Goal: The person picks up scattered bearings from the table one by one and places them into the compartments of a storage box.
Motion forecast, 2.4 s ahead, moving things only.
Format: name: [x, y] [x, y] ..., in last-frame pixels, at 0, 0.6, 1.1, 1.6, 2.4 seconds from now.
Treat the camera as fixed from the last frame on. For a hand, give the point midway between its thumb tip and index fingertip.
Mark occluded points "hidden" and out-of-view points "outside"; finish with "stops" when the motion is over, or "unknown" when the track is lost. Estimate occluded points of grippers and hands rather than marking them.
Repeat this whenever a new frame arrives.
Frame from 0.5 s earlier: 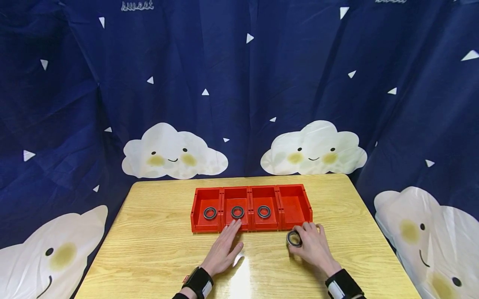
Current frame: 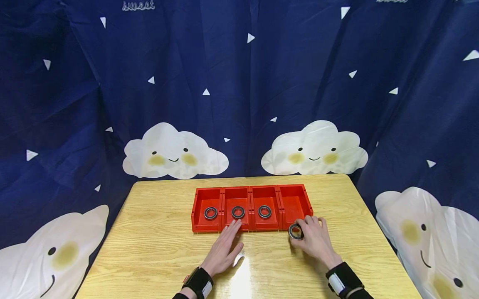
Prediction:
black ring-shaped bearing: [296, 232] [296, 219] [294, 211] [293, 208] [290, 211]
right hand: [296, 232] [296, 219] [294, 211] stops

